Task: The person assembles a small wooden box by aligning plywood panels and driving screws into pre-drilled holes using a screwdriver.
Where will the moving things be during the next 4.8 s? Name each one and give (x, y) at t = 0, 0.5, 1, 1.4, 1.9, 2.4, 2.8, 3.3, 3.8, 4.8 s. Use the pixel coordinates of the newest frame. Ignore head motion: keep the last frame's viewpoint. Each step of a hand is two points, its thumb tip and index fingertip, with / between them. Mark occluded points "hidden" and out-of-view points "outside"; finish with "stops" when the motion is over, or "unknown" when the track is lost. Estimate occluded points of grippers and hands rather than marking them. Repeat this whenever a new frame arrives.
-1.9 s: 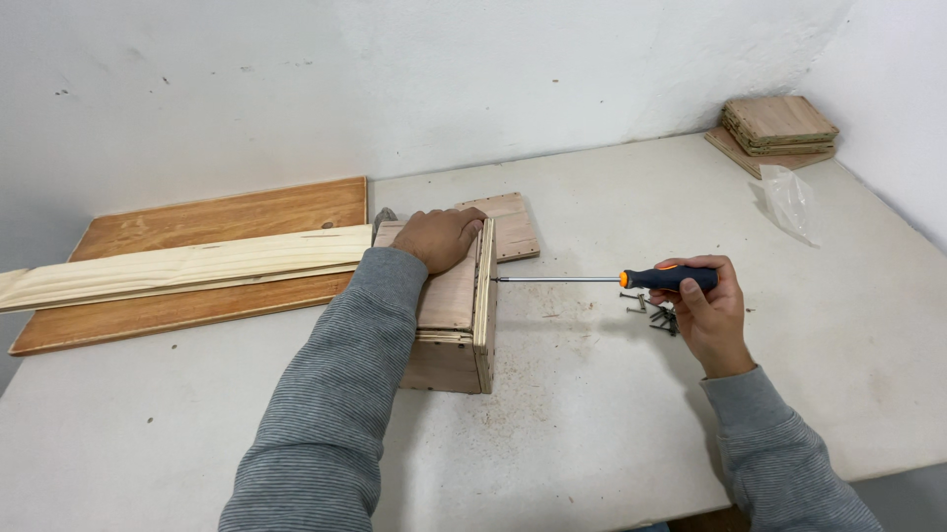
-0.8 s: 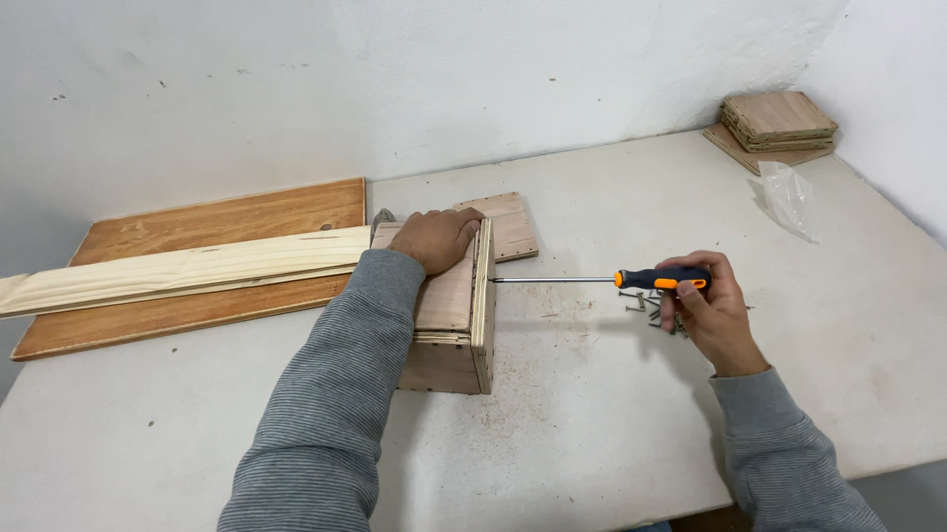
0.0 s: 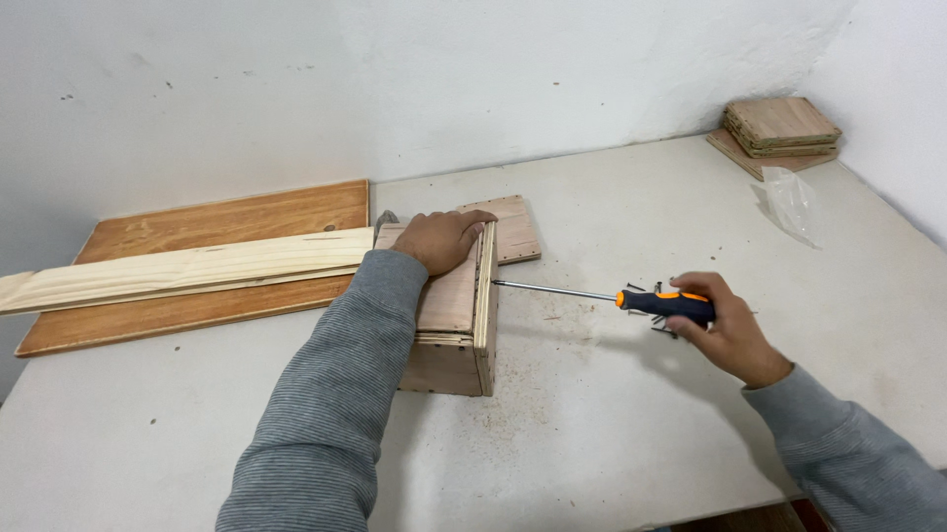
right hand: (663, 321)/(674, 282) (668, 316)/(672, 293) (658, 294)/(667, 314) (655, 288)/(669, 306) (649, 287)/(645, 283) (656, 311)/(652, 283) (648, 313)/(645, 279) (648, 310)/(644, 286) (638, 308)/(630, 277) (641, 306)/(631, 308)

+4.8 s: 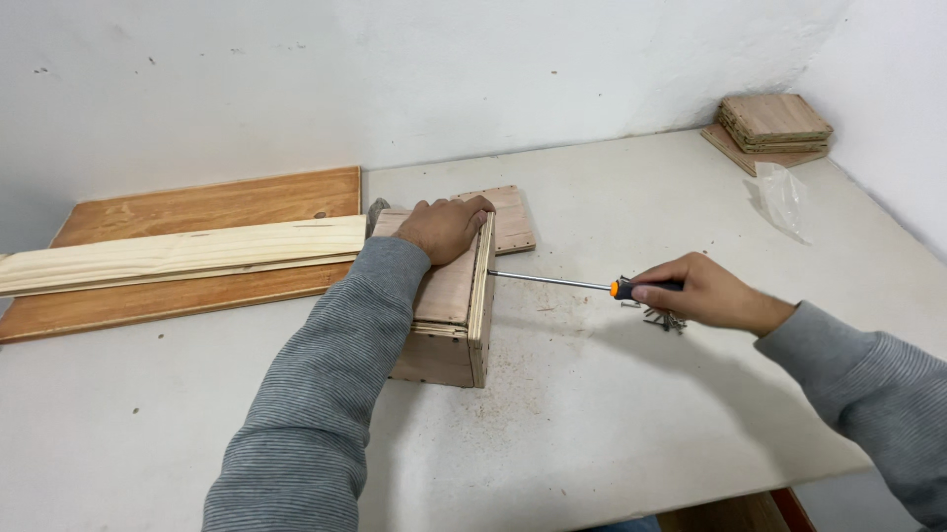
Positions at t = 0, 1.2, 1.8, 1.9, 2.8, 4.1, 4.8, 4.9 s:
black and orange screwdriver: (621, 290) (607, 336) (607, 333) (607, 333) (607, 333) hidden (610, 280) (619, 262)
dark metal screw: hidden hidden (611, 264) (589, 251) (497, 238) stops
right hand: (637, 294)/(627, 296) (610, 351)/(619, 338) (617, 264)/(618, 262) (591, 257)/(588, 233) (503, 234)/(505, 227) (521, 272)/(530, 272) (661, 284)/(659, 264) (671, 259)/(675, 241)

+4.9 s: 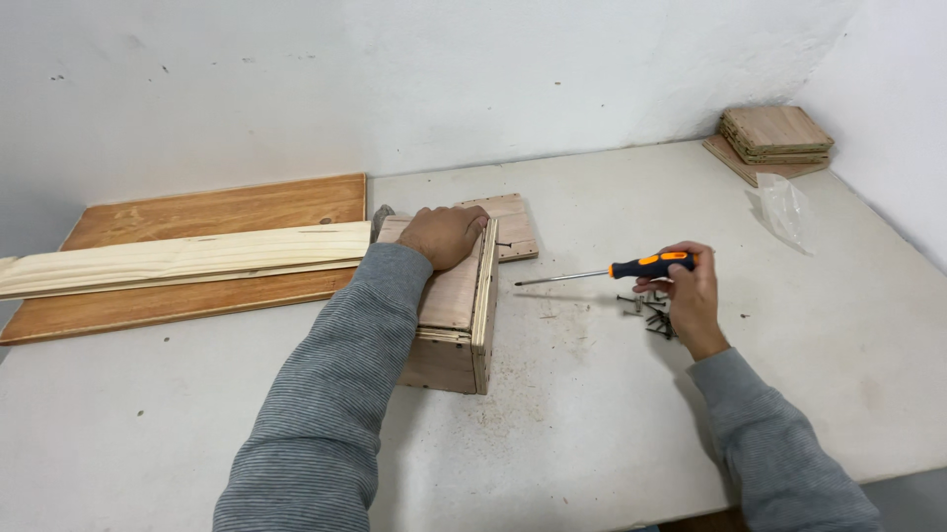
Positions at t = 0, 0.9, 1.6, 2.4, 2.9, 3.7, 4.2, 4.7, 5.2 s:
black and orange screwdriver: (620, 270) (638, 253) (634, 250) (635, 249) (633, 252) stops
right hand: (672, 269)/(676, 251) (702, 256)/(707, 242) (681, 257)/(686, 239) (679, 250)/(687, 235) (680, 259)/(690, 234) (682, 254)/(682, 245) (681, 258)/(683, 250) (678, 260)/(682, 249) (671, 248)/(668, 266)

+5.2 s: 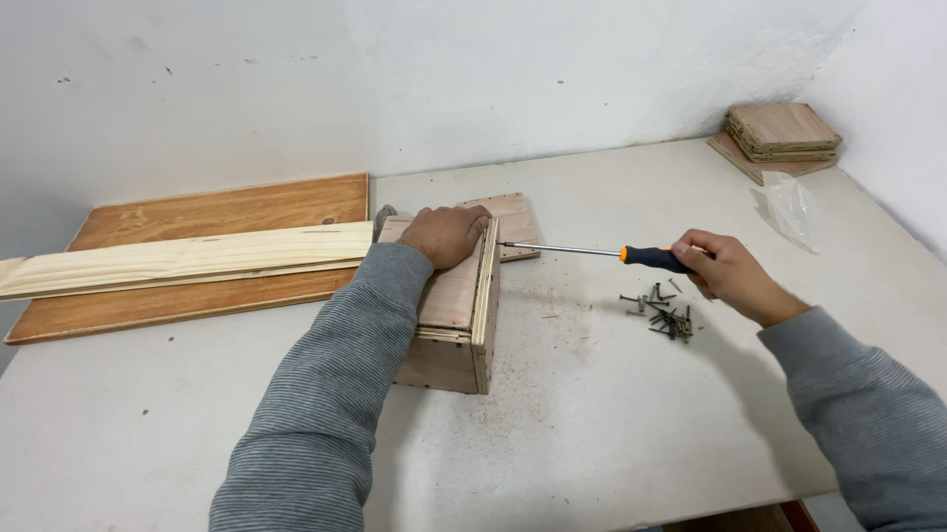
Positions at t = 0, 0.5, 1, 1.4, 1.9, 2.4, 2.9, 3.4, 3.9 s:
black and orange screwdriver: (633, 256) (629, 259) (628, 269) (633, 276) (633, 269) (635, 261) (634, 268) (628, 271) (627, 284)
right hand: (675, 246)/(672, 264) (668, 242)/(665, 267) (659, 267)/(656, 282) (656, 274)/(674, 297) (660, 278)/(651, 264) (658, 274)/(654, 243) (651, 284)/(650, 258) (640, 283)/(629, 263) (646, 273)/(641, 298)

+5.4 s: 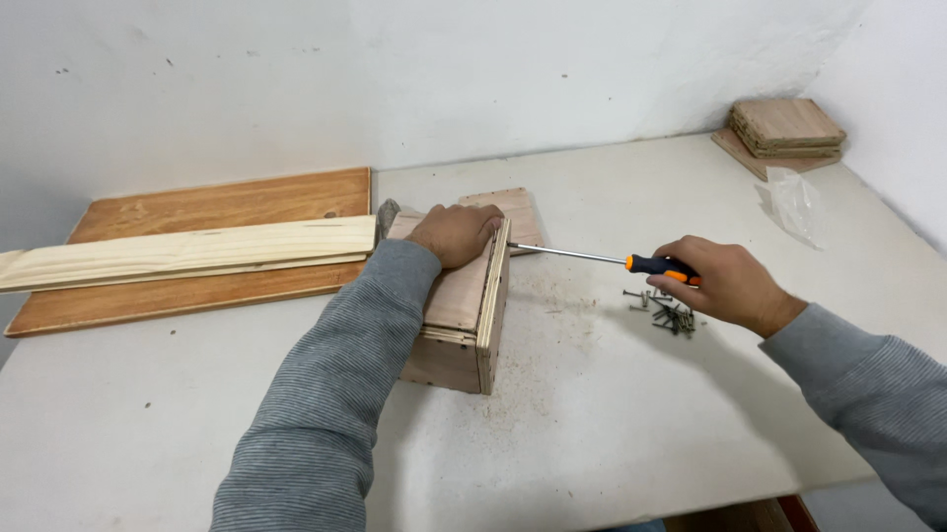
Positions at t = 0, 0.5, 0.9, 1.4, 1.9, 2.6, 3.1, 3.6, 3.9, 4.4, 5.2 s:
right hand: (656, 284)/(659, 261) (653, 270)/(660, 253) (656, 283)/(658, 254) (649, 284)/(659, 260) (643, 277)/(652, 255) (637, 281)/(651, 263) (642, 273)/(658, 253) (631, 275)/(652, 306) (639, 269)/(649, 252) (630, 281)/(643, 287) (630, 278)/(652, 296)

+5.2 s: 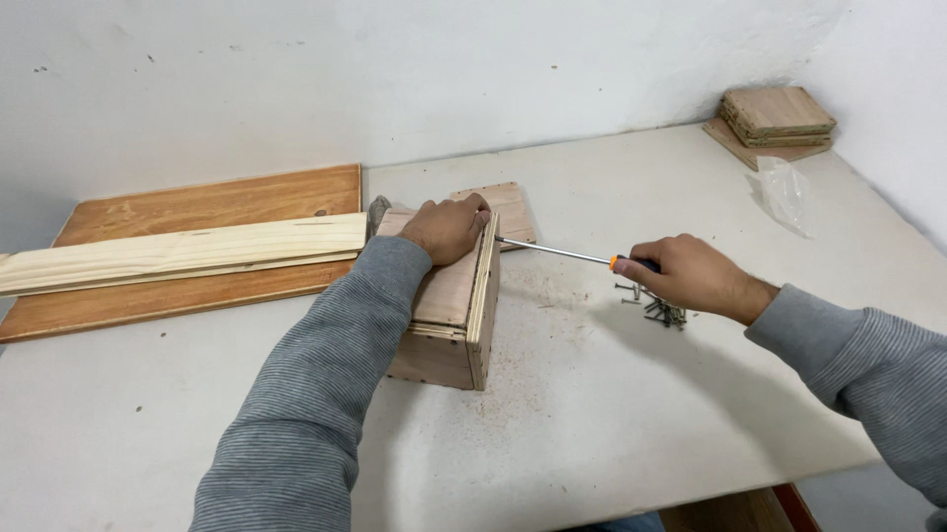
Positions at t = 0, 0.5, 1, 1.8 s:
right hand: (620, 266)/(643, 284) (628, 265)/(643, 249) (625, 267)/(639, 245) (632, 282)/(640, 281)

